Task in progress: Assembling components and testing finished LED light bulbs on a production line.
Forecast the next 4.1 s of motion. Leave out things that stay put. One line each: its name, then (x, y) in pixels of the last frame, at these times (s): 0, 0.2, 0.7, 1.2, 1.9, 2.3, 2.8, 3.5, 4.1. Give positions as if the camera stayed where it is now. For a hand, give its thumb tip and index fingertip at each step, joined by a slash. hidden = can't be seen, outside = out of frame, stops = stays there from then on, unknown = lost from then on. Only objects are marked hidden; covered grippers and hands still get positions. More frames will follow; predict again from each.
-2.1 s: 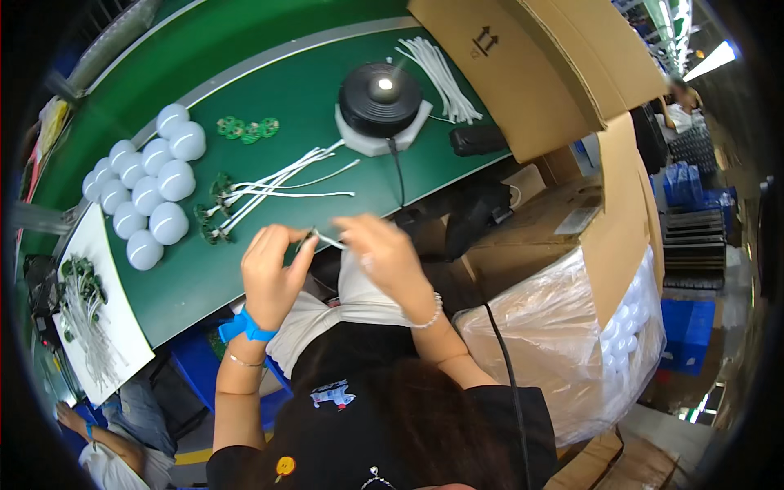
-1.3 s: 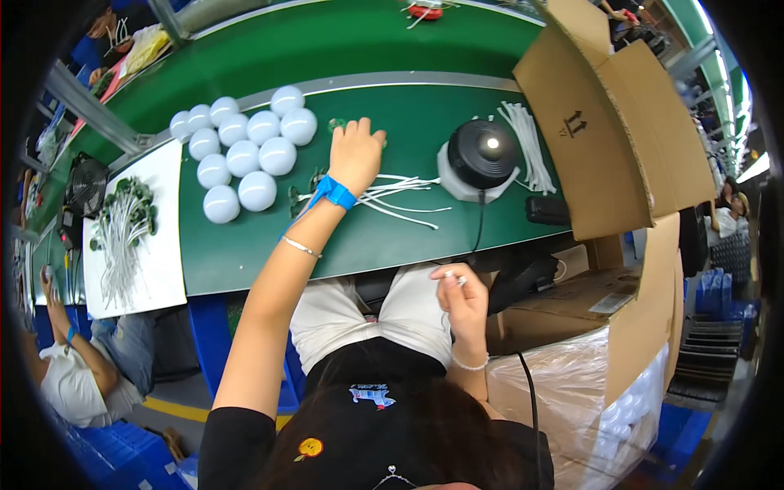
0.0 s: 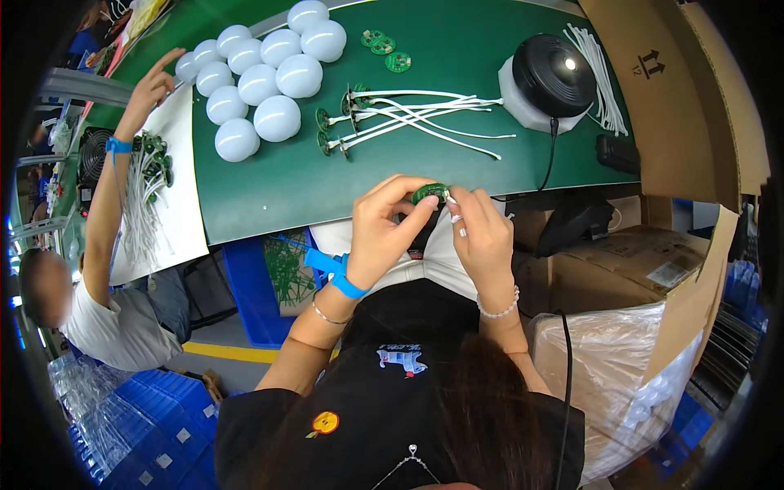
round green circuit board: (430, 194) (429, 192) (431, 193) (439, 196) (440, 206) (425, 167) hidden hidden hidden
round green circuit board: (398, 61) (398, 61) (398, 61) (398, 61) (398, 61) (398, 61) (398, 61) (412, 125) (424, 187)
white connector wire: (457, 217) (475, 221) (473, 223) (504, 226) (493, 217) (472, 191) (456, 132) hidden hidden
white connector wire: hidden hidden hidden hidden hidden hidden (540, 242) (488, 216) (470, 208)
left hand: (431, 200)/(434, 188) (432, 198)/(435, 185) (431, 200)/(436, 189) (432, 206)/(437, 187) (439, 218)/(439, 201) (432, 171)/(424, 168) (380, 98)/(370, 101) (391, 61)/(395, 53) (422, 189)/(423, 175)
right hand: (455, 204)/(453, 194) (454, 207)/(454, 201) (465, 203)/(457, 217) (453, 205)/(457, 200) (451, 207)/(456, 202) (519, 189)/(510, 180) (564, 215)/(560, 210) (479, 215)/(466, 210) (455, 203)/(453, 191)

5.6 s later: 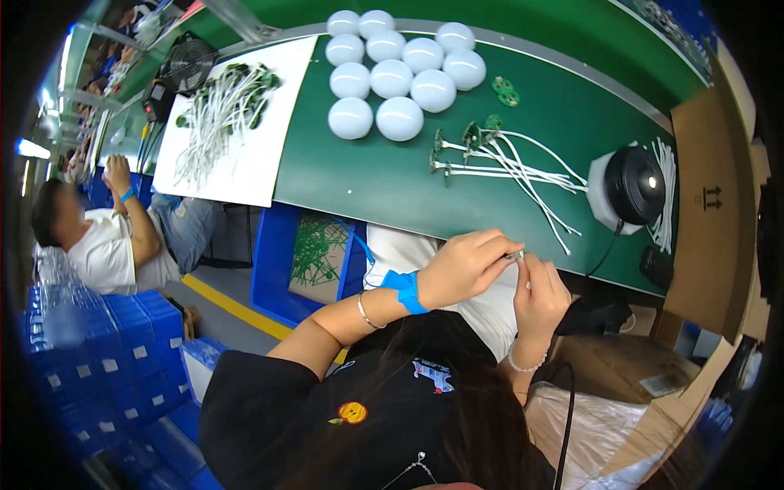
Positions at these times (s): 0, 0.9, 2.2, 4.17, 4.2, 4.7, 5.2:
round green circuit board: (508, 97) (508, 97) (515, 206) (515, 248) (515, 248) (505, 241) (479, 185)
white connector wire: (529, 279) (542, 214) hidden hidden hidden hidden hidden
white connector wire: hidden (577, 291) (537, 248) (549, 304) (551, 302) (550, 286) hidden
left hand: (508, 260)/(520, 246) (496, 164)/(500, 150) (510, 213)/(518, 200) (505, 251)/(520, 237) (506, 252)/(520, 238) (498, 248)/(508, 235) (489, 108)/(490, 99)
right hand: (522, 259)/(528, 258) (608, 280)/(606, 260) (528, 243)/(513, 240) (519, 256)/(522, 263) (520, 256)/(522, 263) (511, 251)/(512, 249) (521, 202)/(537, 177)

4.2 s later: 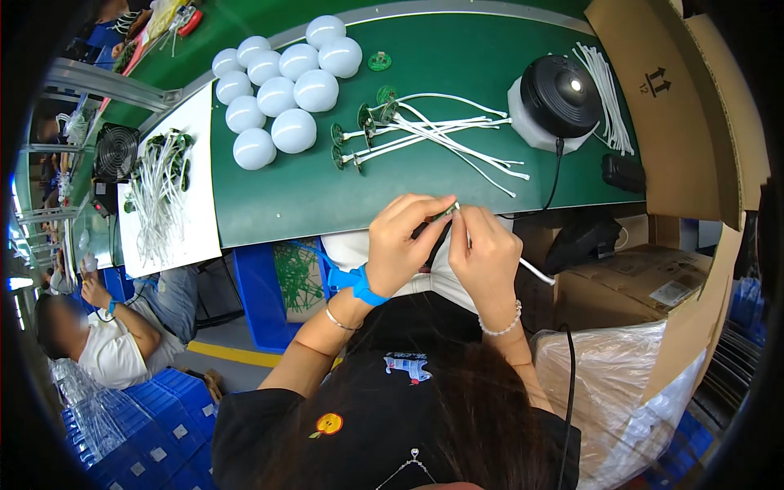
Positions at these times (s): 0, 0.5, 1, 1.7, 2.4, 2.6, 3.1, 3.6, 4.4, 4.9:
round green circuit board: (443, 212) (431, 209) (381, 164) stops
round green circuit board: (380, 61) (380, 61) (380, 61) (380, 61) (402, 47) (402, 86) (467, 218) (461, 249) (441, 223) (447, 220)
white connector wire: (510, 252) (505, 236) hidden hidden hidden hidden hidden hidden hidden hidden
white connector wire: hidden hidden hidden hidden hidden hidden (487, 188) (484, 228) (469, 234) (472, 236)
left hand: (442, 218)/(449, 199) (434, 218)/(437, 201) (374, 84)/(372, 75) (388, 58)/(386, 56) (409, 51)/(406, 46) (399, 94)/(395, 85) (462, 213)/(475, 203) (454, 243)/(460, 240) (436, 227)/(449, 211) (438, 229)/(449, 206)
right hand: (459, 217)/(463, 224) (450, 215)/(451, 212) (447, 162)/(453, 131) (581, 123)/(585, 113) (615, 90)/(617, 94) (626, 90)/(624, 94) (494, 223)/(490, 213) (492, 214)/(478, 220) (459, 232)/(466, 224) (457, 224)/(462, 219)

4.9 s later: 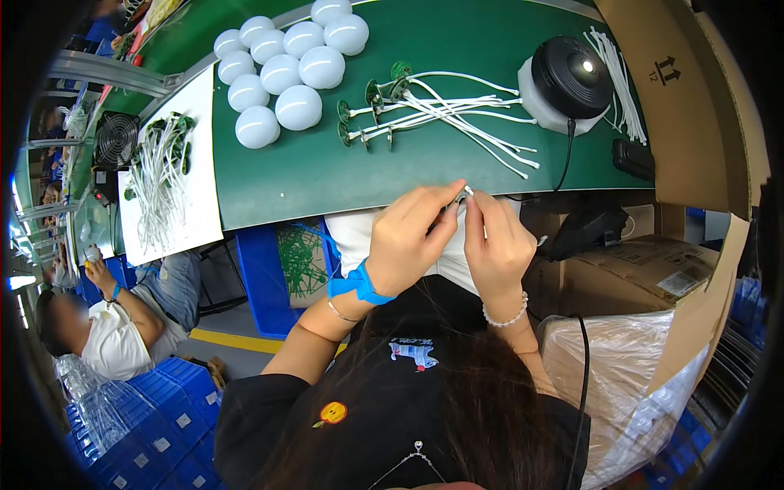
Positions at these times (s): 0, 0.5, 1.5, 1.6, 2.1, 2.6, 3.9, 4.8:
bunch of wired circuit boards: (430, 110) (430, 110) (438, 112) (434, 109) (435, 109) (400, 90) (463, 179) (245, 249)
left hand: (448, 207)/(460, 183) (447, 211)/(452, 192) (442, 116)/(456, 82) (450, 126)/(461, 86) (452, 101)/(448, 96) (439, 83)/(429, 78) (431, 304)/(426, 175) (235, 218)/(252, 227)
right hand: (467, 202)/(473, 197) (466, 201)/(467, 197) (634, 107)/(642, 109) (619, 109)/(626, 105) (499, 155)/(496, 146) (502, 157)/(499, 148) (443, 158)/(439, 172) (362, 261)/(351, 236)

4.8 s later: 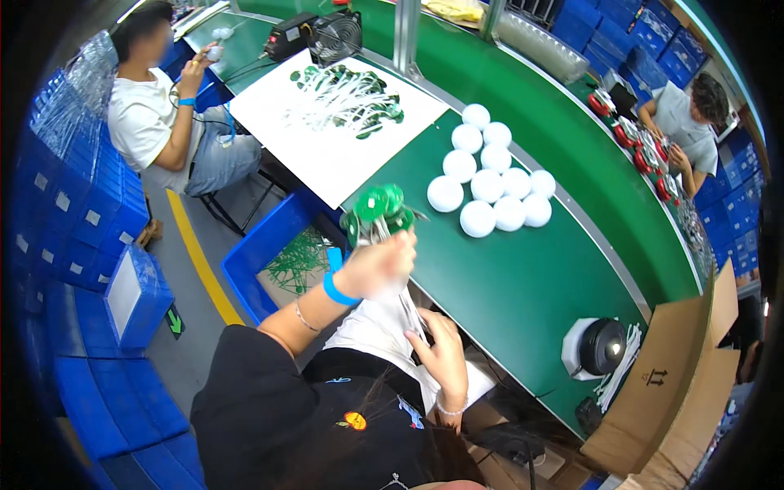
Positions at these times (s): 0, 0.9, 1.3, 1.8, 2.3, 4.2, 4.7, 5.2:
white LED bulb: (459, 165) (459, 165) (459, 165) (459, 165) (459, 165) (459, 165) (440, 147) (421, 137)
bunch of wired circuit boards: (387, 255) (324, 104) (337, 88) (346, 100) stops
left hand: (401, 231)/(399, 247) (338, 114)/(326, 96) (343, 78)/(334, 74) (359, 97)/(350, 70) (360, 131)/(350, 128) (441, 177)/(459, 145) (436, 157)/(447, 133) (418, 148)/(433, 126)
right hand: (408, 333)/(419, 314) (523, 345)/(518, 340) stops

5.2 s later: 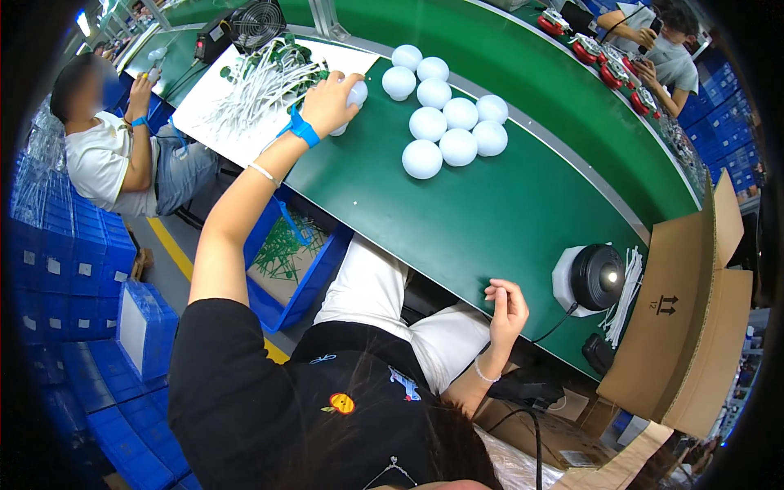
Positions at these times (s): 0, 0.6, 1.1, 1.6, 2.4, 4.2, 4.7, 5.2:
white LED bulb: (398, 82) (400, 81) (368, 74) (366, 78) (366, 78) hidden hidden hidden
white LED bulb: (434, 93) (434, 93) (434, 93) (434, 93) (434, 93) (394, 86) (391, 90) hidden
white LED bulb: (428, 124) (428, 124) (428, 124) (428, 124) (428, 124) (428, 124) (428, 124) (397, 107)
left hand: (352, 105)/(361, 79) (399, 98)/(411, 65) (362, 82)/(382, 60) (402, 61)/(400, 32) (414, 58)/(418, 39) (385, 87)/(405, 75) (414, 99)/(428, 85) (388, 115)/(409, 96)

